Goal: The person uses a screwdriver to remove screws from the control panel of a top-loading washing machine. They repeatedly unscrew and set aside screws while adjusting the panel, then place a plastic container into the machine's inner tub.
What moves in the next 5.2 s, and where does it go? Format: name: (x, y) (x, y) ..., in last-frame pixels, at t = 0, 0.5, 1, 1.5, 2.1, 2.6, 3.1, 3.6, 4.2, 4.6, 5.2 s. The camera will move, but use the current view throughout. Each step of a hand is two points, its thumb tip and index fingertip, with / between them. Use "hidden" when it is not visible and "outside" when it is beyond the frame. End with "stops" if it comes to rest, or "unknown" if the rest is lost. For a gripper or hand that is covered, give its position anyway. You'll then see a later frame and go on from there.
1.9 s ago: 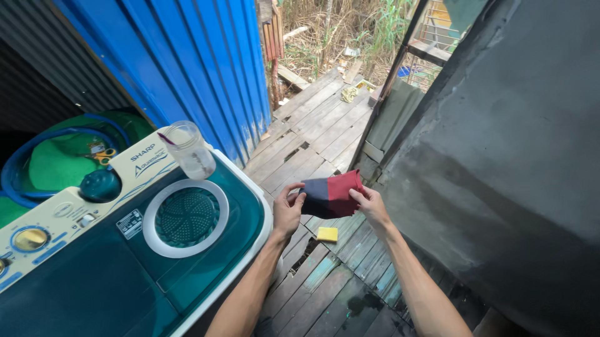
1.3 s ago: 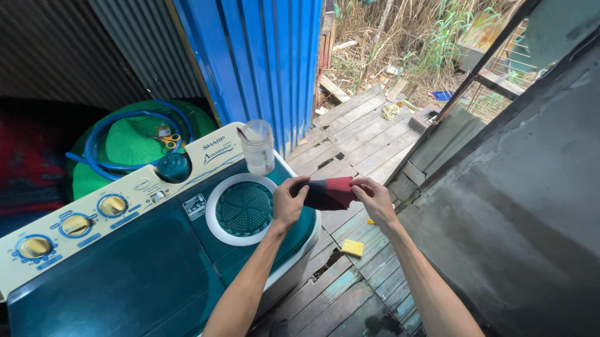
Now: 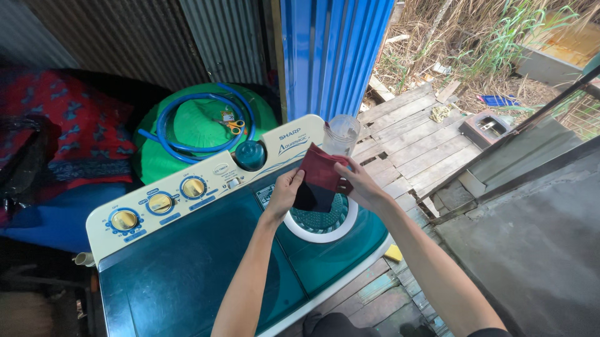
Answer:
red and dark blue cloth: (318, 180) (307, 184) (301, 173) (305, 156) (301, 156) (289, 155) stops
clear plastic jar: (341, 138) (341, 138) (341, 138) (341, 138) (337, 143) (331, 147) (323, 148) (328, 147) stops
purple toothbrush: (329, 130) (329, 130) (329, 130) (329, 130) (327, 133) (321, 136) hidden hidden hidden (352, 127) (361, 143)
left hand: (303, 173)/(314, 171) (298, 185)/(296, 167) (290, 167)/(288, 163) (299, 155)/(297, 139) (313, 166)/(309, 157) (314, 164)/(310, 140) (338, 158)/(319, 126) stops
right hand: (336, 167)/(331, 157) (315, 180)/(319, 165) (311, 165)/(318, 157) (333, 166)/(348, 168) (324, 157)/(343, 136) (328, 153)/(355, 127) (315, 131)/(315, 125) (328, 133)/(329, 128) (330, 135)/(329, 130) (356, 124)/(362, 120) (380, 161)/(377, 152)

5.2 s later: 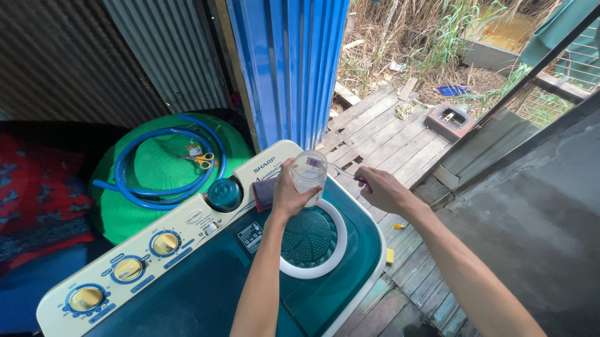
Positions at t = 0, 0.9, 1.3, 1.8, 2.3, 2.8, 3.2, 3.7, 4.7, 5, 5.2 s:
purple toothbrush: (339, 171) (304, 191) (259, 212) (189, 260) (100, 312) (42, 324) outside outside outside outside outside
left hand: (323, 189)/(294, 158) (295, 219)/(256, 187) (256, 247)/(213, 224) (185, 303)/(142, 295) outside outside outside outside outside stops
right hand: (363, 187)/(358, 178) (319, 203)/(312, 203) (276, 222)/(271, 225) (208, 264)/(206, 267) (125, 310)/(126, 305) (73, 317)/(79, 311) (75, 324)/(85, 319) (70, 333)/(85, 321) outside/(71, 330) outside/(63, 331) (33, 332)/(45, 325)

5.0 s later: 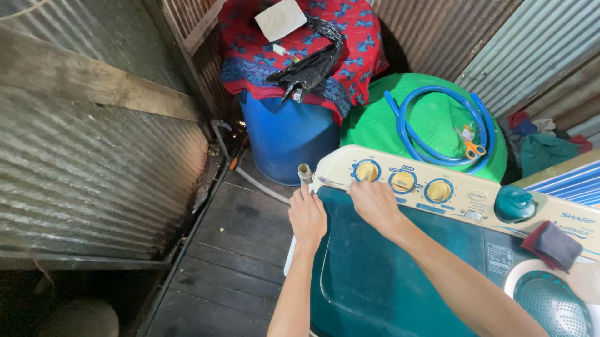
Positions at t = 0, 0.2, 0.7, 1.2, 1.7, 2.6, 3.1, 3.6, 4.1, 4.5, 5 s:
purple toothbrush: (335, 184) (334, 169) (332, 159) (340, 172) (352, 183) (362, 178) (368, 177) (364, 174) (359, 190) (358, 192) (360, 183)
left hand: (317, 196)/(307, 185) (317, 195)/(308, 186) (317, 195)/(307, 186) (316, 195)/(306, 184) (318, 195)/(310, 187) (320, 198)/(314, 199) stops
right hand: (352, 189)/(363, 193) (348, 173)/(352, 175) (346, 164)/(348, 166) (355, 182)/(364, 183) (370, 191)/(378, 192) (378, 183)/(379, 198) (384, 188)/(383, 193) (380, 191)/(384, 191) stops

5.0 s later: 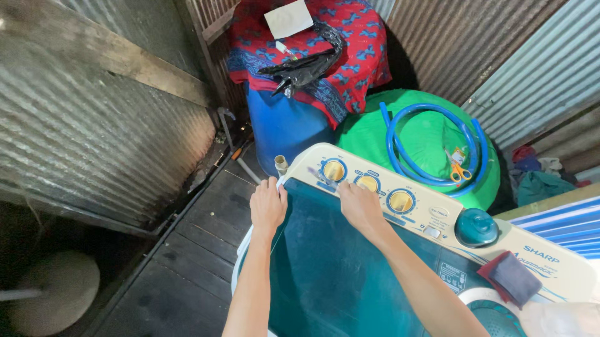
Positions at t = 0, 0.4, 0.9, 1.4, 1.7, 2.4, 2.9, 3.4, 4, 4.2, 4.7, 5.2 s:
purple toothbrush: (323, 179) (321, 168) (326, 186) (321, 191) (334, 196) (342, 197) (349, 176) (345, 177) (345, 164) (323, 170) (320, 160) (331, 177)
left hand: (283, 186)/(276, 188) (282, 186)/(276, 188) (282, 187)/(275, 188) (279, 186)/(272, 187) (282, 188)/(275, 181) (290, 194)/(291, 175) (303, 197)/(310, 174) (305, 195)/(310, 173) (299, 184)/(296, 158) (297, 181)/(292, 155) (292, 175)/(287, 151) (292, 177)/(288, 153)
right hand: (340, 193)/(344, 193) (337, 189)/(339, 187) (348, 200)/(351, 198) (336, 207)/(343, 204) (346, 210)/(344, 219) (348, 208)/(337, 213) (341, 197)/(348, 198) (342, 198)/(349, 200) (342, 187)/(347, 190) (335, 192)/(338, 190) (323, 182)/(329, 184) (329, 200)/(336, 202)

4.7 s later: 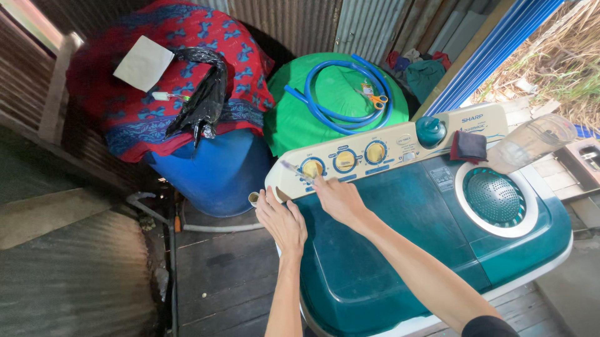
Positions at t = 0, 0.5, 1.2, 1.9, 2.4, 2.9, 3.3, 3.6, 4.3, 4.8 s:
purple toothbrush: (299, 171) (315, 177) (327, 169) (340, 171) (342, 182) (342, 168) (345, 179) (332, 188) (346, 190) (338, 192)
left hand: (289, 203)/(267, 188) (290, 204)/(269, 189) (299, 206)/(284, 186) (312, 206)/(301, 185) (314, 205)/(302, 184) (313, 207)/(299, 186) (303, 205)/(286, 188) (301, 206)/(284, 190) (295, 209)/(278, 195) (305, 211)/(295, 191)
right hand: (317, 187)/(322, 184) (331, 196)/(335, 192) (340, 192)/(344, 188) (352, 191)/(358, 189) (363, 193)/(365, 185) (370, 184)/(364, 174) (371, 185)/(368, 180) (356, 192)/(354, 186) (369, 190)/(368, 186) (359, 197)/(361, 192)

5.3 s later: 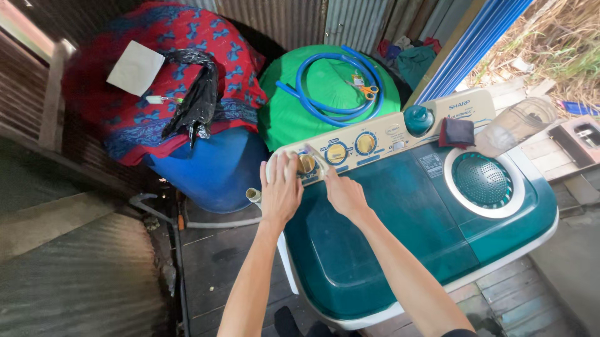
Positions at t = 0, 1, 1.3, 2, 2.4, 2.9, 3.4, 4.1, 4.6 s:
purple toothbrush: (318, 158) (292, 169) (292, 165) (279, 152) (285, 155) (288, 181) (303, 164) (306, 178) (377, 178)
left hand: (298, 180)/(291, 155) (260, 181)/(258, 164) (259, 180)/(258, 163) (252, 185)/(252, 170) (249, 187)/(248, 170) (260, 177)/(259, 161) (264, 176)/(265, 156) (261, 173)/(262, 152) (319, 162)/(326, 142)
right hand: (329, 178)/(333, 172) (307, 184)/(313, 184) (309, 179)/(315, 177) (297, 171)/(298, 167) (300, 176)/(303, 175) (302, 194)/(311, 192) (308, 190)/(317, 191) (316, 199)/(323, 199) (387, 197)/(386, 199)

